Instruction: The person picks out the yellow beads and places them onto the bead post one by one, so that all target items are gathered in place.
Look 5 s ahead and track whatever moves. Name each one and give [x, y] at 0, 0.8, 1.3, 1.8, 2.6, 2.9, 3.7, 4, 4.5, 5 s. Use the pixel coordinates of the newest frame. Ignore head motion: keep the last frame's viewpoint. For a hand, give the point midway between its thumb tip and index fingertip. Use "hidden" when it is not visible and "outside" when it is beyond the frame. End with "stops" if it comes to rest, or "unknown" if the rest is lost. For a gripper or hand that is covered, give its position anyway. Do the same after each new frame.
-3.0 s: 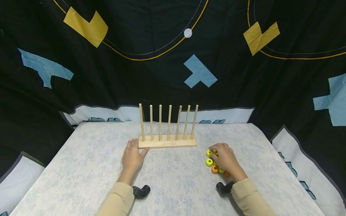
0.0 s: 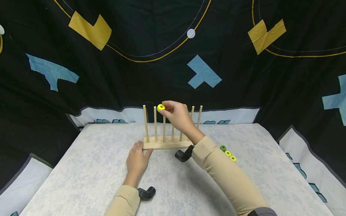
yellow bead: [161, 108] [146, 104] [144, 104] [148, 141] stops
right hand: [157, 108] [142, 104] [140, 104] [140, 104] [154, 117] [161, 125] [199, 131] [214, 133] [217, 149] [209, 162]

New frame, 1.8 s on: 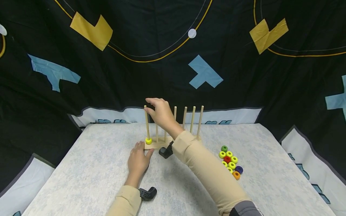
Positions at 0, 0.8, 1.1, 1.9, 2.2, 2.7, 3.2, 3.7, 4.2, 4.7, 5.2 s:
yellow bead: [216, 164] [216, 164] [216, 164] [216, 164] [216, 164] [216, 164] [216, 164] [216, 164] [215, 163] [215, 160] [212, 158]
right hand: [141, 104] [155, 117] [162, 125] [201, 131] [215, 133] [218, 149] [211, 162] [209, 161] [209, 161] [209, 159] [205, 157]

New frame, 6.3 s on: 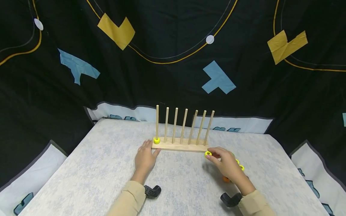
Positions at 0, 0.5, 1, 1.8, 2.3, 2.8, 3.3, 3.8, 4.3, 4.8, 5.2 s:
yellow bead: [208, 154] [200, 146] [194, 133] [187, 106] [171, 102] [157, 103] [158, 105] [157, 137] stops
right hand: [202, 153] [195, 144] [189, 131] [183, 105] [167, 100] [153, 101] [153, 103] [154, 103] [157, 107] [165, 124] [168, 142]

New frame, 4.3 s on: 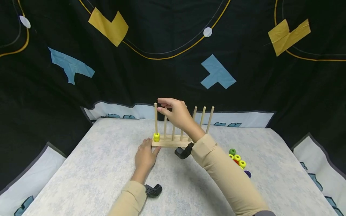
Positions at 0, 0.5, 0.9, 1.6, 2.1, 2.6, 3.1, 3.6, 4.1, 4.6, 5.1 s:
yellow bead: [231, 157] [231, 157] [231, 157] [231, 157] [231, 157] [231, 157] [230, 157] [229, 158] [227, 157] [222, 151] [205, 147]
right hand: [154, 105] [163, 123] [167, 141] [191, 161] [216, 159] [224, 161] [226, 156] [224, 155] [221, 156] [214, 150] [198, 145]

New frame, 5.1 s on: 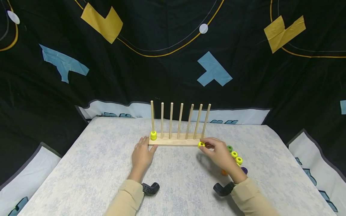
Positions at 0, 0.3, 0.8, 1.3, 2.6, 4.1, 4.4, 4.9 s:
yellow bead: [201, 145] [190, 142] [183, 121] [177, 105] [152, 100] [153, 130] stops
right hand: [195, 143] [185, 140] [178, 120] [172, 103] [147, 97] [156, 127] [158, 139] [174, 153]

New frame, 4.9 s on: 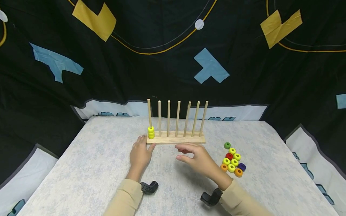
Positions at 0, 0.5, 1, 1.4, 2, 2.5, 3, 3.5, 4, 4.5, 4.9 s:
yellow bead: [226, 161] [226, 161] [226, 161] [226, 161] [224, 160] [224, 161] [222, 159] [221, 159] [219, 153] [207, 146] [191, 140]
right hand: [171, 151] [198, 148] [221, 154] [222, 158] [219, 157] [219, 158] [216, 158] [216, 162] [212, 152] [200, 144] [185, 139]

